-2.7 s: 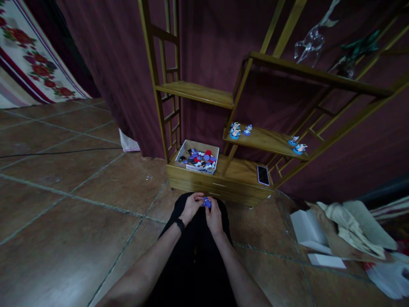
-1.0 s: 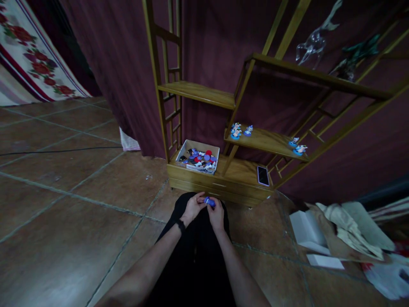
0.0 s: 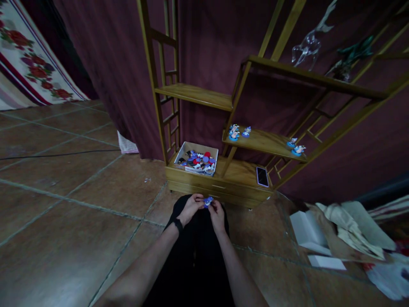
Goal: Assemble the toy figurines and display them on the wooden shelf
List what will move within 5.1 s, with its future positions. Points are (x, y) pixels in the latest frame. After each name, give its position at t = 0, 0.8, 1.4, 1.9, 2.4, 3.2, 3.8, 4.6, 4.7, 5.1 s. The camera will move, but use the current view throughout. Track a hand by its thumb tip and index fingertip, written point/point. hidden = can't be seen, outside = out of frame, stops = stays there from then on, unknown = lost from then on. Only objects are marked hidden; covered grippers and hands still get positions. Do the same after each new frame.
small purple and white figurine: (208, 201) (206, 205) (206, 207) (203, 208) (205, 206) (207, 202) stops
left hand: (207, 203)/(204, 197) (205, 205)/(206, 198) (205, 203)/(206, 200) (205, 205)/(205, 202) (204, 203)/(205, 201) (206, 205)/(208, 201) (208, 206)/(209, 204) stops

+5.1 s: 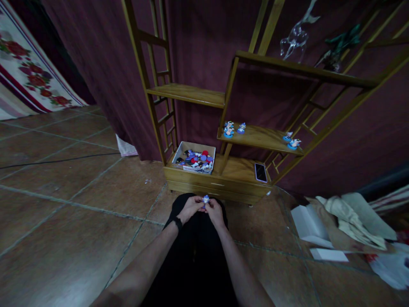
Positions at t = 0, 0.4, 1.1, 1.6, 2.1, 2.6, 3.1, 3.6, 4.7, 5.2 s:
small purple and white figurine: (206, 200) (206, 201) (206, 201) (206, 202) (207, 200) (209, 198) (207, 197) (198, 196) (202, 197) (203, 198)
left hand: (208, 204)/(207, 202) (208, 204)/(207, 202) (208, 205)/(208, 203) (207, 206)/(208, 203) (207, 204)/(209, 201) (208, 201)/(210, 200) (206, 199)/(208, 198) (201, 200)/(200, 199) (202, 199)/(203, 197) (202, 199)/(202, 196)

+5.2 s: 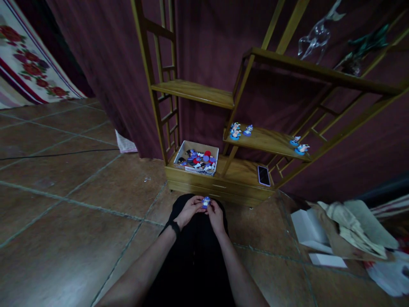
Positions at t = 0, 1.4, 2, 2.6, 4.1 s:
small purple and white figurine: (206, 202) (204, 201) (208, 202) (209, 205) (253, 150)
left hand: (205, 203)/(205, 200) (206, 206)/(207, 201) (207, 207)/(206, 200) (207, 207)/(206, 203) (221, 185)/(220, 181)
right hand: (209, 206)/(207, 200) (208, 206)/(208, 200) (208, 207)/(209, 201) (209, 207)/(209, 202) (254, 152)/(256, 147)

